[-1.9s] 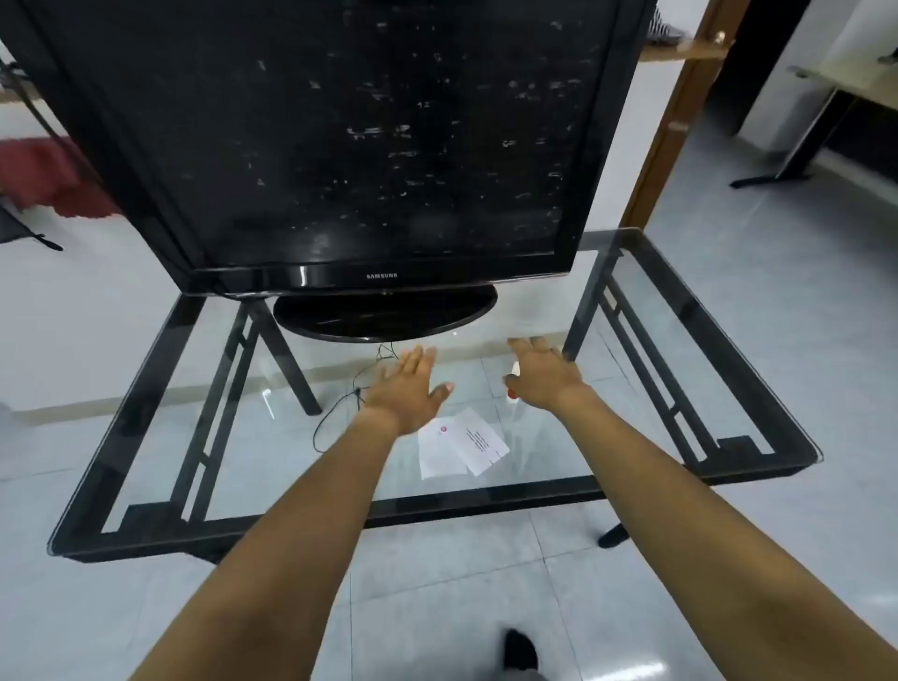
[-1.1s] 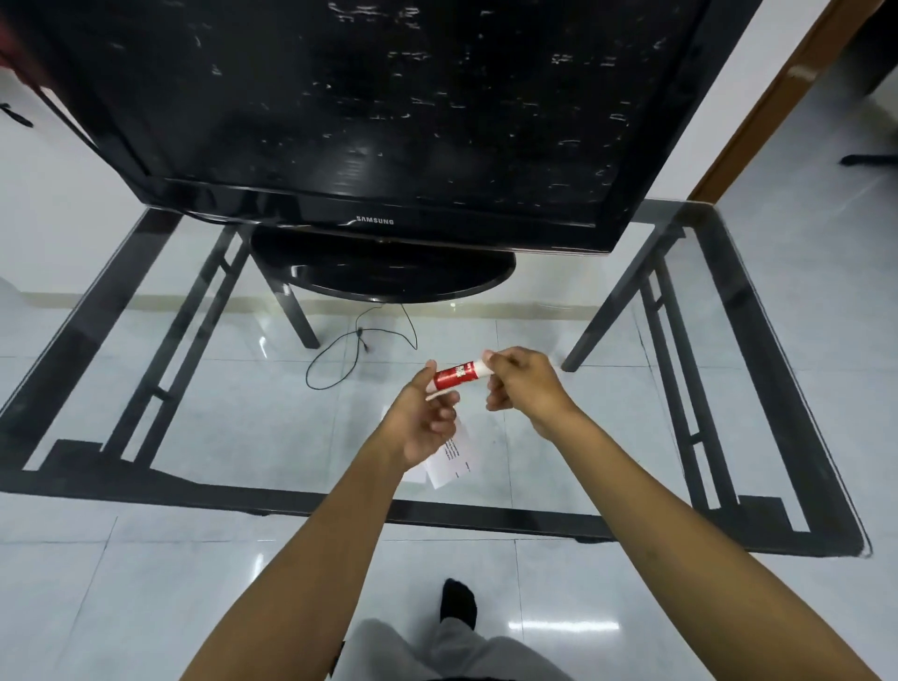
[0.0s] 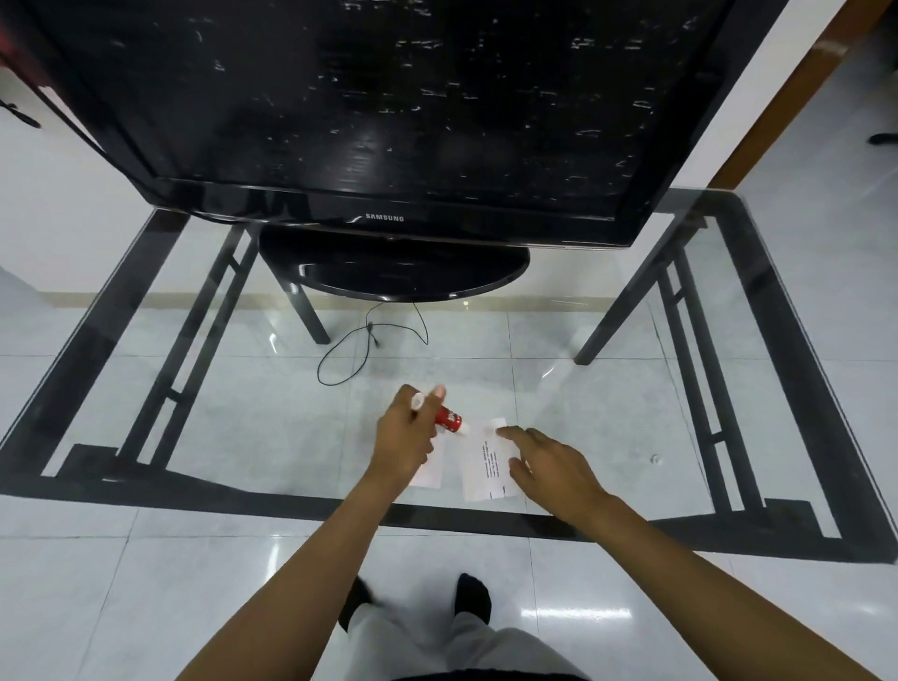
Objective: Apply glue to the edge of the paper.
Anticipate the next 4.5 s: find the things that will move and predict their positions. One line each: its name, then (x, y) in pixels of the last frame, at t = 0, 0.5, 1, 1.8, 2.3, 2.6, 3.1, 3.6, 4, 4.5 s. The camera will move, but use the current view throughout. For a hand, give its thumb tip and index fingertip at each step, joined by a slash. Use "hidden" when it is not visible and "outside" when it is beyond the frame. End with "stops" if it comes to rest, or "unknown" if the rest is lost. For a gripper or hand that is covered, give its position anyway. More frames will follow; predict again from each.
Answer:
red and white glue stick: (441, 414) (489, 421) (489, 453) (469, 429) (464, 421) (457, 482) (472, 464) (488, 480) (448, 475) (403, 449)
left hand: (437, 384)/(427, 415) (512, 416)/(489, 415) (503, 447)/(485, 447) (478, 423)/(464, 426) (473, 413)/(458, 412) (468, 475)/(456, 474) (484, 455)/(469, 462) (498, 471)/(485, 472) (458, 466)/(441, 470) (384, 447)/(383, 462)
right hand: (512, 454)/(500, 423) (509, 459)/(512, 414) (508, 466)/(515, 414) (510, 469)/(515, 416) (507, 466)/(493, 410) (508, 464)/(494, 409) (506, 477)/(493, 411) (505, 473)/(494, 411) (508, 476)/(492, 412) (496, 465)/(484, 420)

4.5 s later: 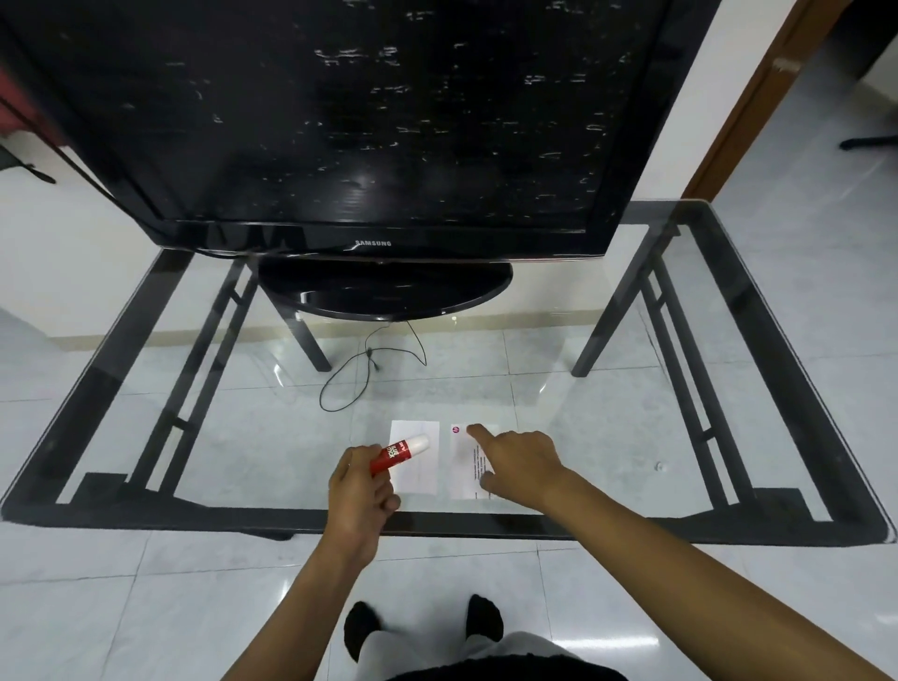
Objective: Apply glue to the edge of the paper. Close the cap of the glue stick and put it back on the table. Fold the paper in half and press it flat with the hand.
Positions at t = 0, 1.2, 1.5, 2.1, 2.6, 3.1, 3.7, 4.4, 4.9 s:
red and white glue stick: (397, 454) (458, 443) (492, 425) (500, 415) (501, 404) (501, 411) (524, 394) stops
printed paper slip with red logo: (474, 461) (474, 462) (474, 462) (474, 462) (474, 462) (474, 462) (474, 462) (473, 457) (456, 448)
left hand: (379, 453)/(378, 466) (442, 430)/(448, 455) (460, 426)/(465, 448) (473, 429)/(472, 443) (476, 423)/(480, 437) (463, 413)/(491, 449) (411, 461)/(414, 439) (430, 511)/(441, 491) (440, 447)/(450, 464)
right hand: (488, 466)/(475, 425) (476, 418)/(465, 426) (504, 418)/(489, 408) (524, 390)/(505, 397) (505, 409)/(498, 406) (502, 413)/(502, 409) (519, 405)/(526, 389) (499, 442)/(500, 451) (480, 442)/(470, 432)

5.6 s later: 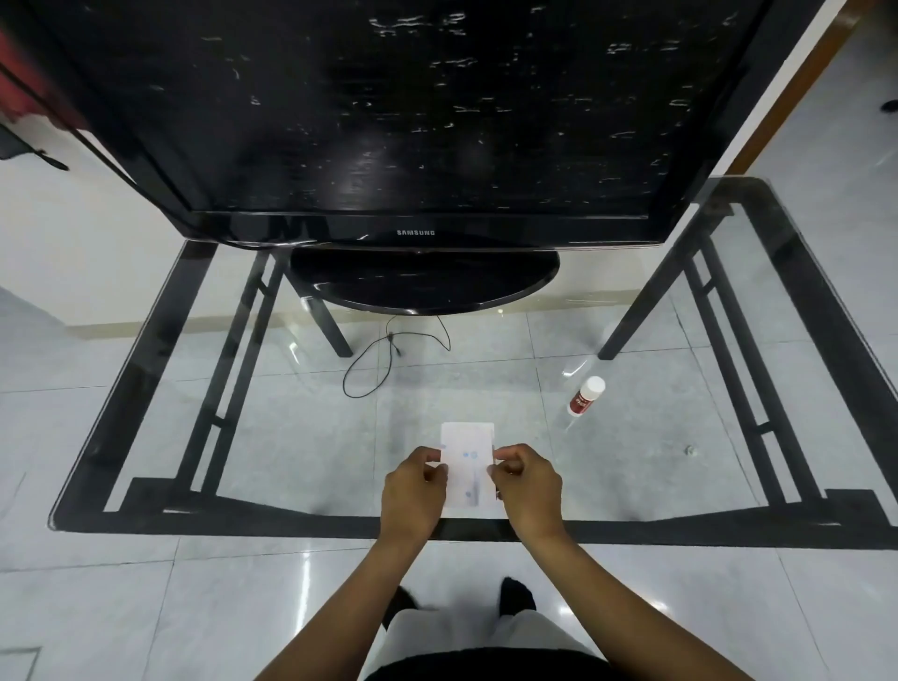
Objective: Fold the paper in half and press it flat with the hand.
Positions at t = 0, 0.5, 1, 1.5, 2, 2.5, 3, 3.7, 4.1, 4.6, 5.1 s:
left hand: (438, 463)/(440, 454) (440, 451)/(440, 433) (441, 450)/(441, 429) (444, 460)/(439, 442) (444, 498)/(440, 476) (446, 463)/(443, 432) (449, 466)/(442, 435) (459, 469)/(446, 421) (459, 470)/(447, 416) (448, 476)/(451, 424) (427, 506)/(446, 460)
right hand: (493, 466)/(495, 458) (494, 460)/(497, 448) (495, 462)/(497, 451) (497, 462)/(498, 449) (498, 466)/(498, 449) (498, 463)/(498, 446) (497, 493)/(496, 450) (493, 497)/(494, 437) (492, 500)/(483, 424) (472, 503)/(453, 436) (474, 467)/(465, 421)

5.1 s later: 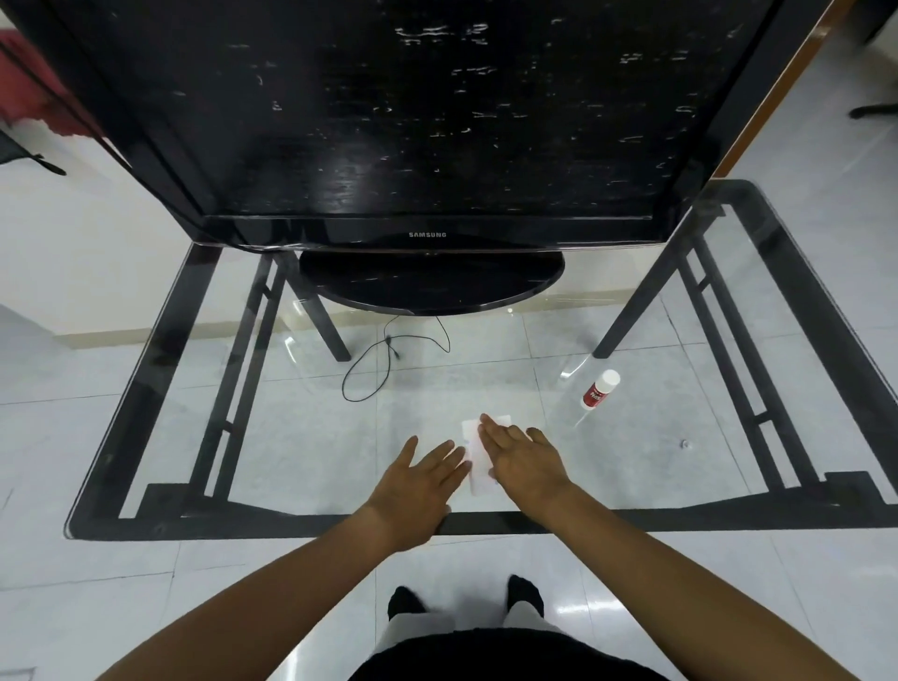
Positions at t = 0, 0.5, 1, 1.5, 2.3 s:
left hand: (450, 500)/(467, 455) (473, 517)/(474, 470) (468, 471)/(473, 431) (481, 461)/(477, 415) (482, 481)/(471, 419)
right hand: (493, 461)/(482, 416) (506, 500)/(484, 439) (492, 466)/(504, 455) (488, 472)/(491, 420) (495, 475)/(493, 422)

